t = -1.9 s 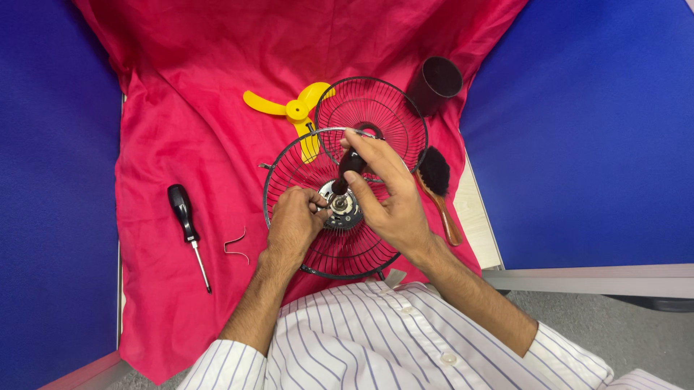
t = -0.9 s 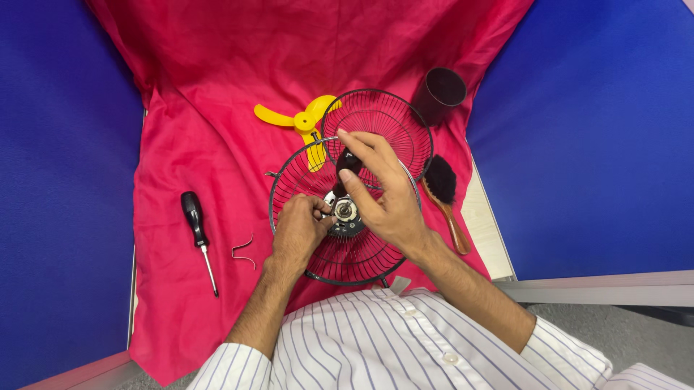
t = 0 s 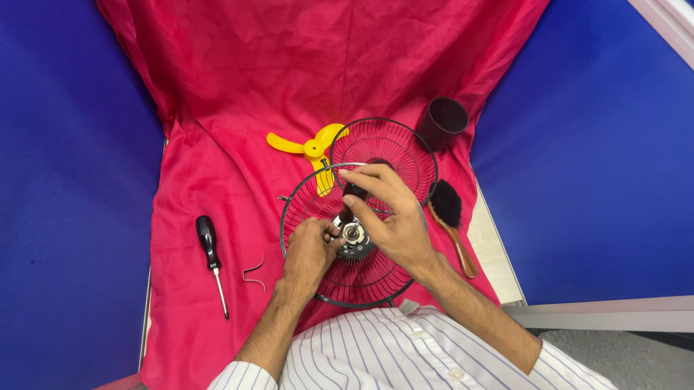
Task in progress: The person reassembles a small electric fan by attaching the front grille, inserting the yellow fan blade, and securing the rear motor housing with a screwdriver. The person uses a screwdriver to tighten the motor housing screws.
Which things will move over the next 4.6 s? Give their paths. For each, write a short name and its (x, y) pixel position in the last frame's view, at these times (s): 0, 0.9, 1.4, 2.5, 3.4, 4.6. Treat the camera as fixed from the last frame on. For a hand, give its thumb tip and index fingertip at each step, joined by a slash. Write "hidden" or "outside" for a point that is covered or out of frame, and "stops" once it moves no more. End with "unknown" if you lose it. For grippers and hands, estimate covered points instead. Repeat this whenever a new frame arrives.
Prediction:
right hand: (346, 202)/(343, 173) (347, 209)/(352, 174) (353, 201)/(356, 164) (361, 208)/(360, 171) (343, 205)/(342, 172) (337, 201)/(342, 170)

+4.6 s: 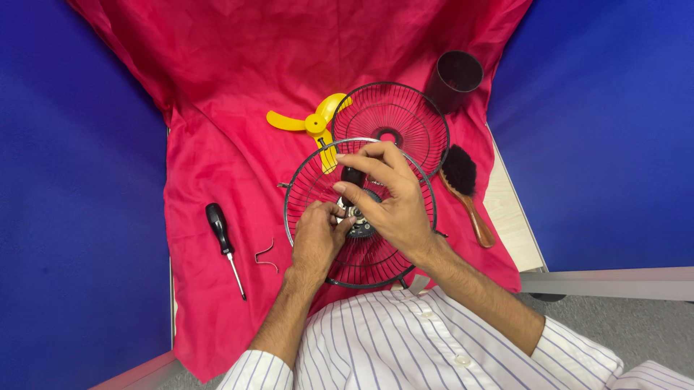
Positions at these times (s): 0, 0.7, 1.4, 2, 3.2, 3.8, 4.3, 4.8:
black-handled screwdriver: (350, 185) (344, 187) (340, 182) (344, 180) (335, 194) (344, 188) stops
right hand: (339, 189)/(340, 156) (340, 196)/(337, 164) (338, 196)/(332, 163) (336, 190)/(335, 157) (341, 194)/(327, 162) (339, 195)/(337, 157) stops

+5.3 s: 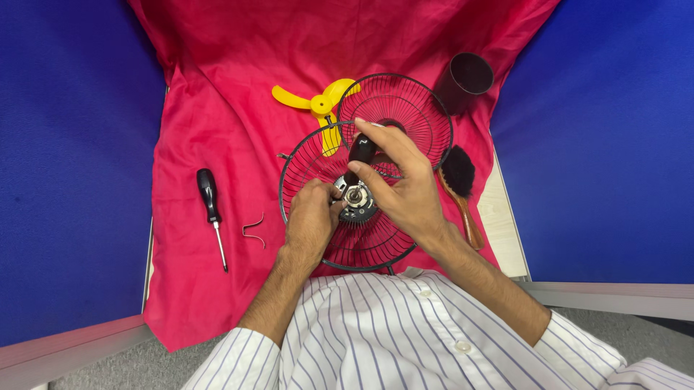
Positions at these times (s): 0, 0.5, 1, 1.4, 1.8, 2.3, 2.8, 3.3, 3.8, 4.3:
black-handled screwdriver: (356, 166) (360, 173) (395, 164) (427, 165) (466, 171) (451, 204) (439, 235) (421, 215) (438, 225) (434, 225)
left hand: (346, 205)/(337, 197) (345, 208)/(335, 199) (339, 207)/(334, 199) (340, 196)/(336, 189) (310, 185)/(305, 176) (277, 193)/(272, 185) (284, 220)/(283, 210) (310, 238)/(310, 221) (309, 234)/(303, 221) (276, 197)/(295, 199)
right hand: (353, 168)/(356, 119) (352, 174)/(366, 122) (398, 148)/(426, 104) (436, 155)/(474, 115) (483, 154)/(542, 121) (431, 174)/(437, 158) (415, 211)/(422, 211) (396, 201)/(407, 184) (416, 209)/(420, 197) (437, 166)/(429, 162)

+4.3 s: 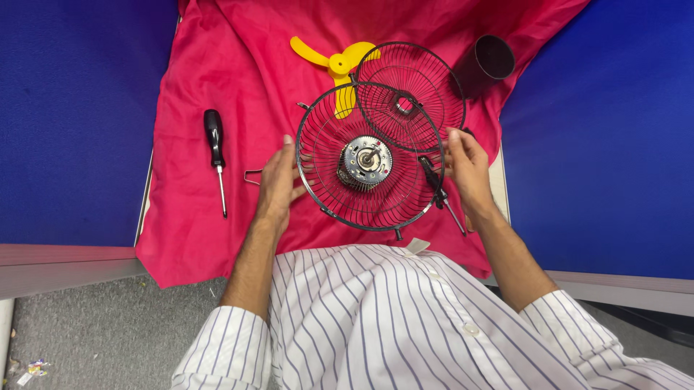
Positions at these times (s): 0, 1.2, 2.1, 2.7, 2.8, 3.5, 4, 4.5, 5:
left hand: (286, 141)/(303, 149) (312, 150)/(324, 162) (286, 141)/(339, 160) (310, 152)/(337, 163) (310, 150)/(335, 163) (310, 152)/(335, 162) (299, 151)/(329, 163) (290, 148)/(329, 161) (294, 149)/(331, 164)
right hand: (452, 137)/(444, 132) (431, 149)/(424, 149) (452, 142)/(395, 161) (482, 139)/(460, 143) (461, 141)/(445, 145) (433, 149)/(439, 133) (430, 156)/(437, 132) (412, 159)/(413, 146) (359, 172)/(358, 164)

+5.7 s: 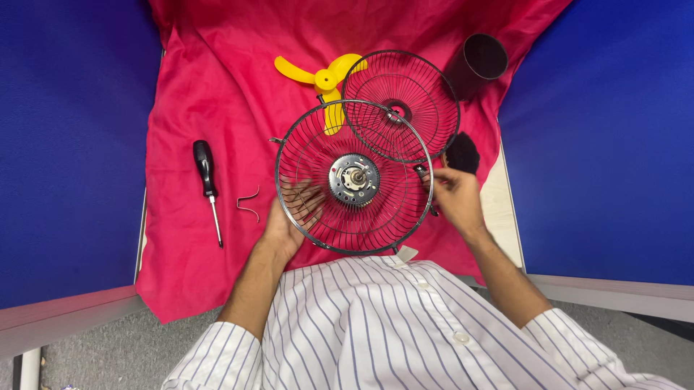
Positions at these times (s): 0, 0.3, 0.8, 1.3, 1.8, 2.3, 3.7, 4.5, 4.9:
black wire fan grille with motor: (355, 178) (356, 177) (353, 178) (351, 175) (351, 148) (346, 159) (372, 152) (354, 145) (342, 145)
left hand: (286, 178)/(311, 178) (301, 189)/(314, 183) (284, 167)/(324, 179) (280, 164)/(327, 173) (272, 131)/(316, 137) (270, 142)/(315, 144) (234, 126)/(242, 120) (333, 133)/(347, 132) (323, 137)/(334, 127)
right hand: (428, 178)/(424, 176) (403, 194)/(400, 185) (414, 146)/(387, 163) (406, 141)/(372, 161) (414, 115)/(380, 138) (405, 119)/(375, 149) (400, 136)/(370, 148) (384, 133)/(394, 110) (375, 134)/(392, 103)

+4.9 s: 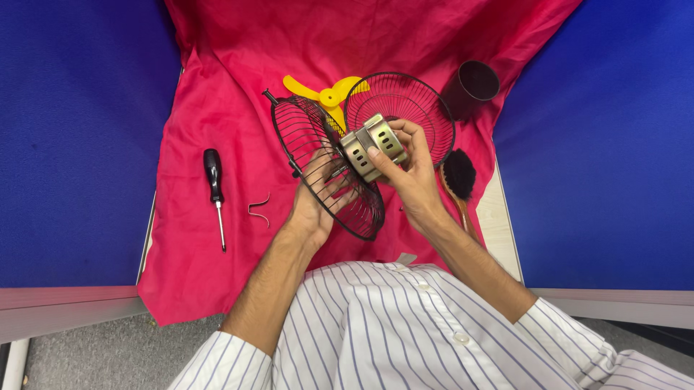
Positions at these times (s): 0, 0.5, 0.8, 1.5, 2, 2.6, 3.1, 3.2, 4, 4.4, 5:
black wire fan grille with motor: (343, 163) (345, 167) (345, 173) (330, 186) (332, 185) (334, 176) (332, 185) stops
yellow three-blade fan propeller: (330, 97) (330, 97) (330, 97) (330, 97) (326, 90) (311, 14) (340, 145) (346, 153) (340, 165) (342, 164) (343, 169)
left hand: (326, 155)/(335, 146) (356, 175)/(346, 146) (353, 177)/(350, 163) (341, 182)/(340, 172) (346, 178)/(347, 168) (349, 172)/(347, 164) (335, 181)/(336, 176) (334, 184)/(335, 177) (334, 183)/(336, 171) (334, 177)/(336, 171) (332, 183)/(333, 171)
right hand: (374, 151)/(389, 125) (389, 158)/(370, 157) (378, 168)/(347, 176) (387, 168)/(372, 180) (332, 97)/(329, 86) (306, 45)/(301, 12) (331, 176)/(327, 143) (337, 182)/(334, 151) (335, 185)/(335, 148) (336, 183)/(340, 144) (337, 191)/(339, 162)

